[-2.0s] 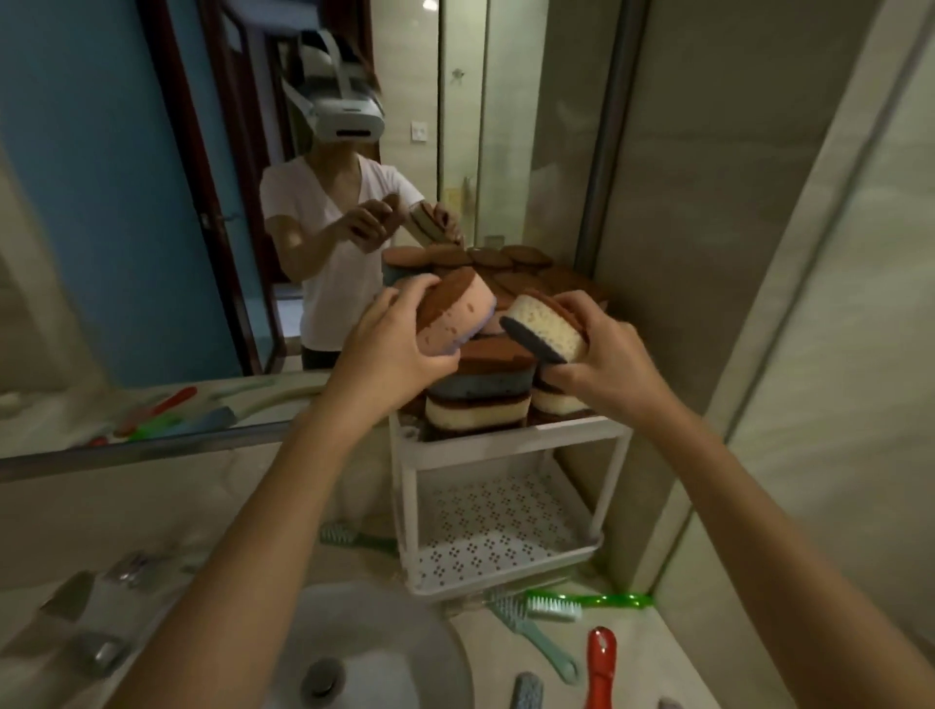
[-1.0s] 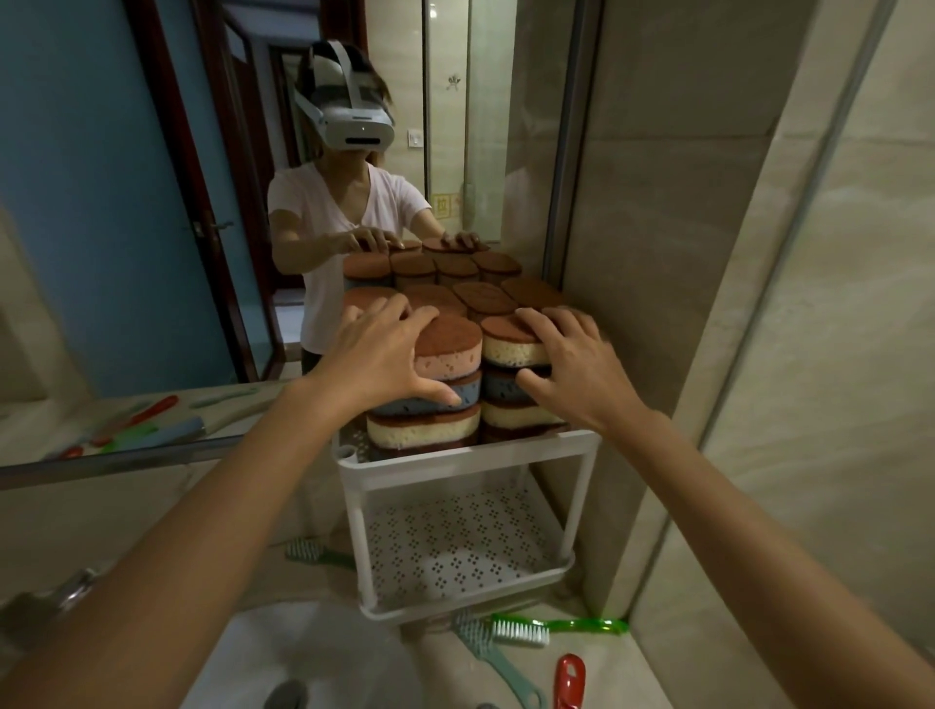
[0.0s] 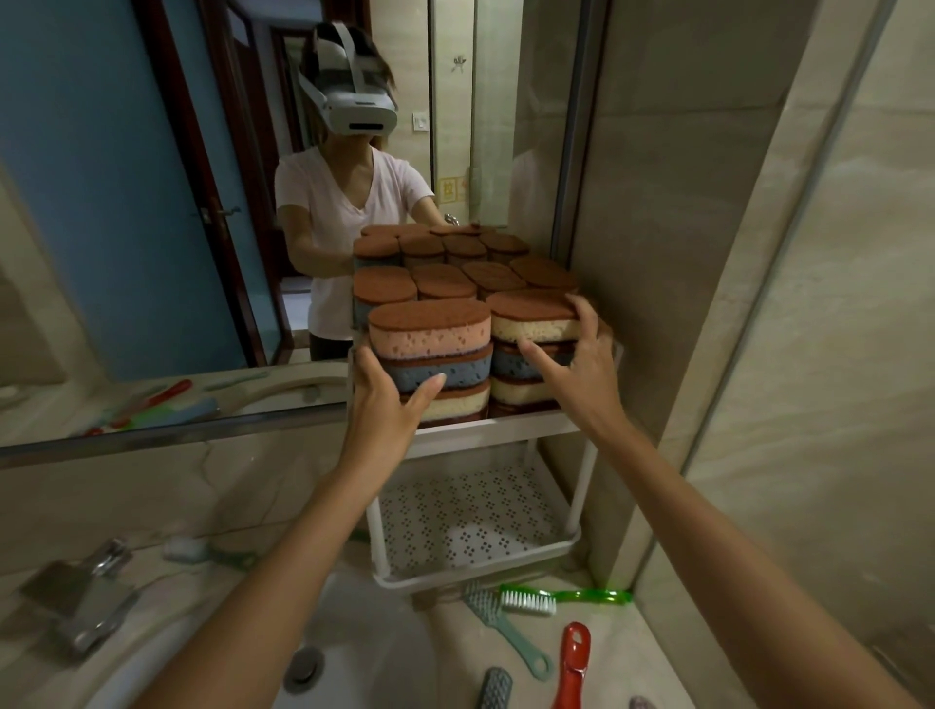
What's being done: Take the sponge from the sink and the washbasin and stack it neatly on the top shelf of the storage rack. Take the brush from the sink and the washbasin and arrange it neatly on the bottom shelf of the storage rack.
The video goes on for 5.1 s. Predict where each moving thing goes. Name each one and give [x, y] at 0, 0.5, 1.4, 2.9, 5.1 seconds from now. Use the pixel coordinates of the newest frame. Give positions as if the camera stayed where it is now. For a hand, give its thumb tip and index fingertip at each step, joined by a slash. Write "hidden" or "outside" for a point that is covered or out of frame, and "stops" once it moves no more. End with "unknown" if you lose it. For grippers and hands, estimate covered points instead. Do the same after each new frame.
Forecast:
small pink brush: hidden outside outside [429, 620] [398, 517]
small blue brush: hidden outside outside [483, 625] [437, 508]
left hand: [440, 371]/[373, 331] [397, 381]/[348, 345] outside [433, 593]/[432, 590] [422, 522]/[414, 510]
right hand: [522, 337]/[568, 288] [543, 375]/[563, 329] outside [503, 646]/[499, 652] [426, 488]/[428, 476]

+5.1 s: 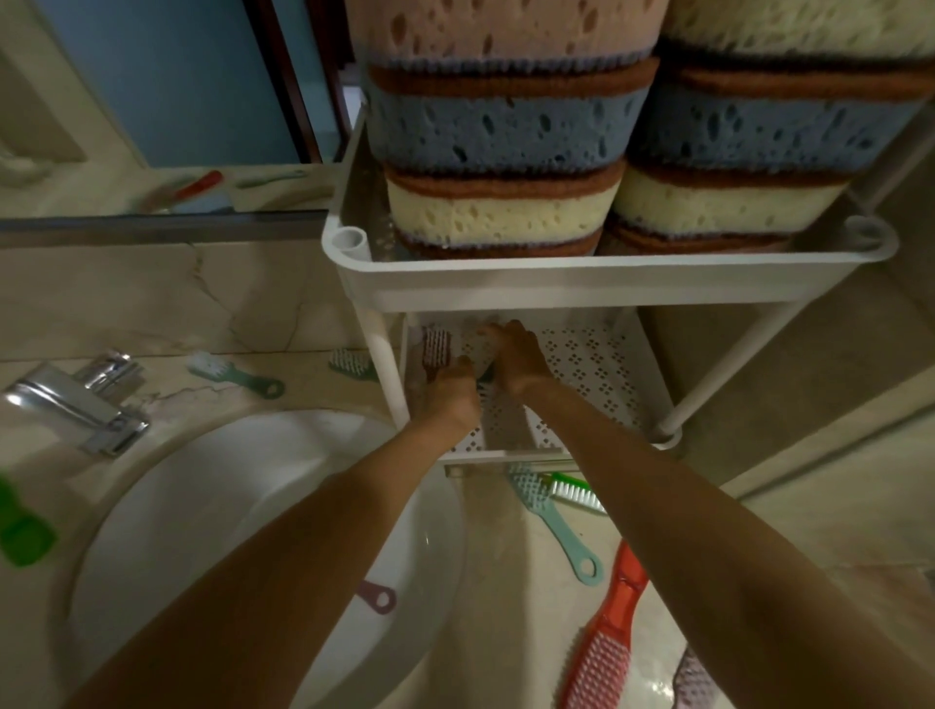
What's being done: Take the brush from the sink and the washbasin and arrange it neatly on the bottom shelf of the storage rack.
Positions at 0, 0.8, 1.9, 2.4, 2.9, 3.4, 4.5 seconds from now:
small blue brush: [488, 371] [462, 396] [460, 382] stops
small pink brush: [368, 592] [368, 592] [368, 592] [336, 577] [339, 575] [467, 518] [537, 395]
small mint green brush: [554, 520] [554, 520] [554, 520] [554, 520] [554, 520] [551, 511] [632, 403]
left hand: [466, 385]/[458, 367] [443, 390]/[439, 388] [259, 587]/[266, 584] [268, 631]/[275, 616] [274, 615]/[309, 563] [428, 529]/[440, 491] [507, 379]/[527, 357]
right hand: [476, 343]/[482, 327] [456, 390]/[454, 392] [346, 583]/[356, 583] [352, 595]/[368, 567] [366, 576]/[364, 576] [548, 529]/[556, 522] [614, 430]/[616, 446]

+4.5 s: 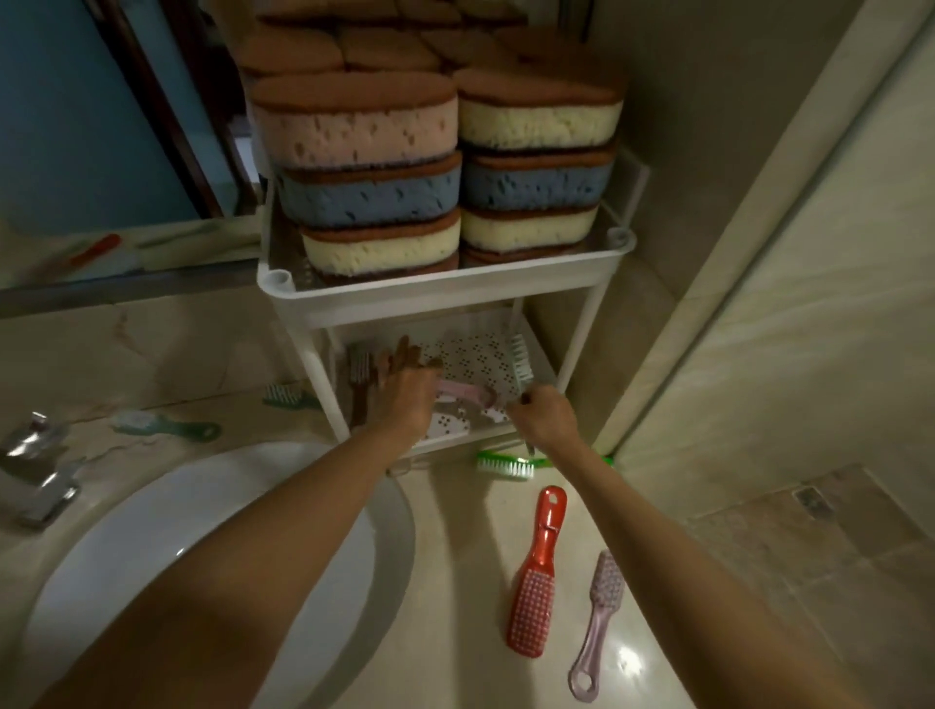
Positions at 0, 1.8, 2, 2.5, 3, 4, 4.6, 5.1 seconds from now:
small pink brush: [450, 390] [415, 389] [414, 389] [405, 389] stops
small mint green brush: [523, 383] [464, 377] [470, 380] [426, 391] stops
small pink brush: [596, 624] [596, 624] [596, 624] [596, 624] [596, 624] [599, 627] [545, 548] outside
left hand: [423, 380]/[438, 362] [417, 389]/[407, 376] [397, 380]/[375, 357] [390, 397]/[385, 392] [392, 396]/[389, 388] [462, 583]/[474, 569] [408, 584]/[422, 570] outside
right hand: [511, 405]/[516, 418] [448, 374]/[451, 375] [460, 385]/[460, 346] [421, 406]/[413, 408] [418, 405]/[422, 397] [585, 597]/[629, 582] [532, 547]/[538, 538] outside

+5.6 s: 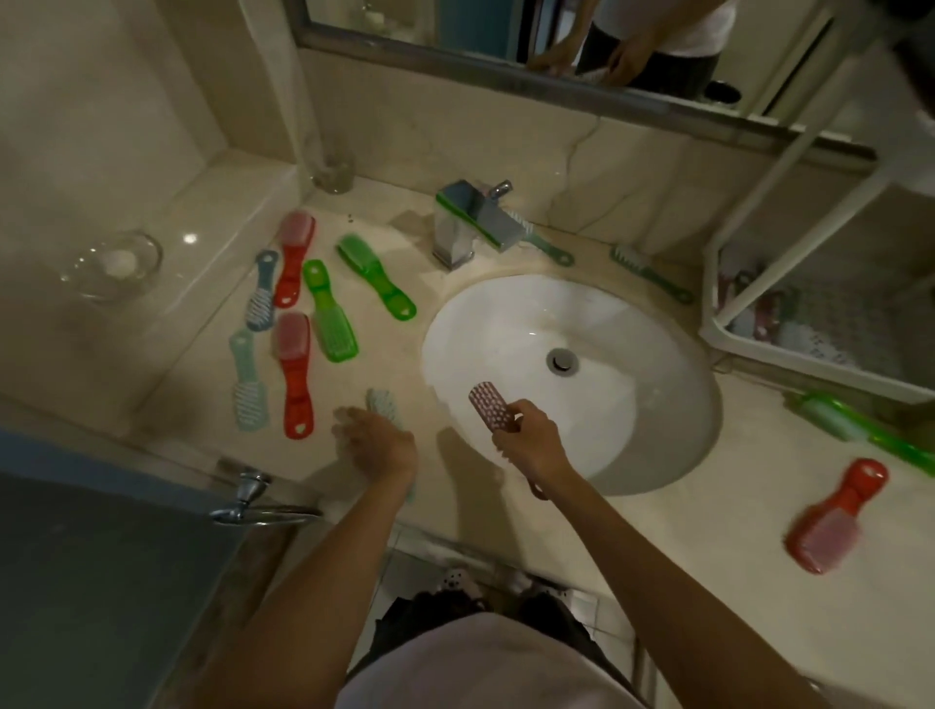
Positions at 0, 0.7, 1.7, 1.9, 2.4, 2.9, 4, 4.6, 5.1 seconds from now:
small pink brush: [507, 436] [843, 392] [814, 310] stops
small mint green brush: [390, 434] [715, 359] [740, 300] [744, 300] [759, 301] [847, 295] [843, 329] stops
left hand: [400, 436]/[343, 412] [732, 362]/[717, 366] [757, 296]/[764, 298] [755, 300]/[763, 303] [781, 288]/[787, 287] [853, 286]/[865, 284] [794, 320]/[792, 324] [817, 319]/[814, 322] [492, 366]/[494, 383]
right hand: [495, 434]/[501, 415] [818, 388]/[837, 370] [825, 287]/[813, 294] [828, 290]/[812, 297] [853, 292]/[841, 288] [862, 319]/[862, 297] [848, 334]/[842, 333] [864, 332]/[854, 325] [548, 372]/[530, 363]

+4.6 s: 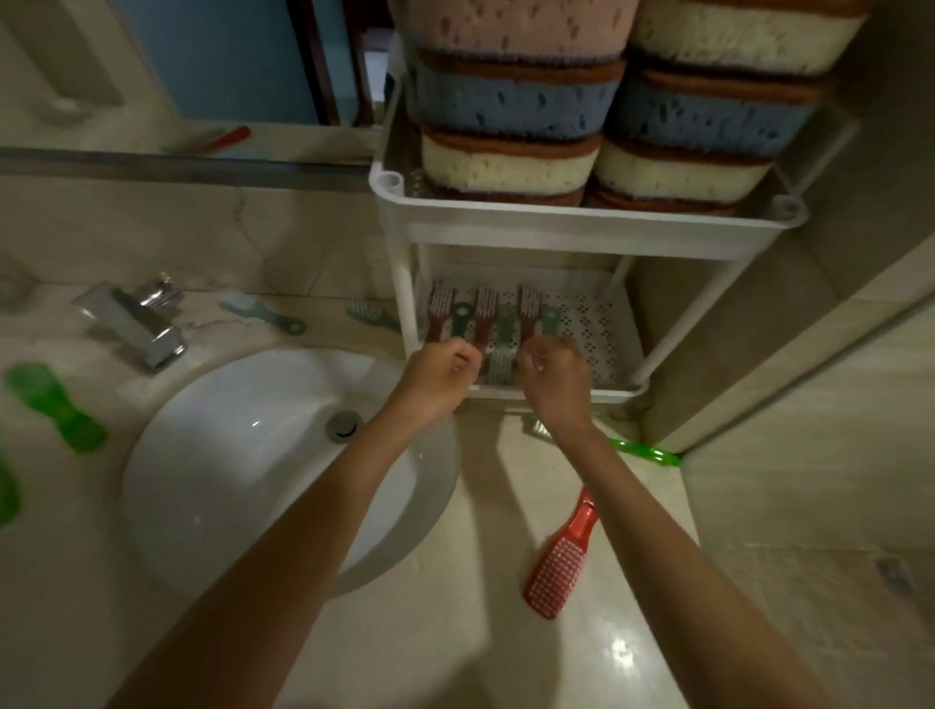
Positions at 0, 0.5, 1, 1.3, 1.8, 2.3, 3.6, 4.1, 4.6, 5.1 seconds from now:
small mint green brush: hidden outside outside outside outside [21, 402] [177, 377] [498, 403] [605, 362] [620, 360]
small blue brush: hidden outside outside outside outside outside [99, 367] [433, 380] [556, 323] [586, 325]
left hand: [466, 357]/[477, 357] [120, 503]/[139, 518] outside outside outside outside [56, 402]/[60, 386] [423, 393]/[429, 387] [571, 364]/[585, 338] [587, 347]/[603, 322]
right hand: [530, 354]/[529, 346] [184, 494]/[175, 483] outside outside outside [23, 416]/[17, 436] [178, 405]/[156, 424] [513, 451]/[489, 455] [622, 393]/[598, 392] [635, 383]/[617, 387]

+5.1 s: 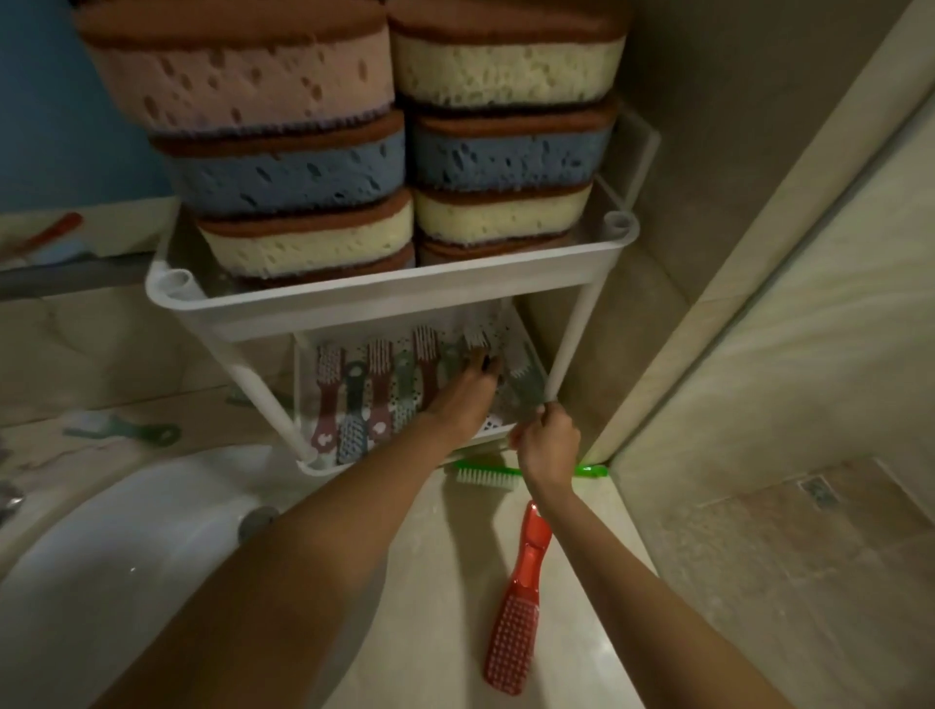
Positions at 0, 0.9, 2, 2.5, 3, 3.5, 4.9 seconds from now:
small mint green brush: [524, 386] [528, 385] [435, 365] [506, 358] [505, 364] [502, 368] [473, 386]
small green brush with white bristles: [243, 398] [243, 398] [243, 398] [243, 398] [243, 398] [243, 398] [278, 397]
left hand: [487, 383]/[498, 352] [487, 401]/[489, 358] [448, 352]/[455, 360] [456, 345]/[472, 356] [437, 384]/[446, 387] [424, 371]/[439, 377] [142, 416]/[87, 433]
right hand: [541, 409]/[527, 416] [541, 403]/[529, 406] [484, 389]/[475, 388] [501, 375]/[505, 379] [498, 387]/[518, 378] [487, 393]/[510, 369] [279, 401]/[300, 381]

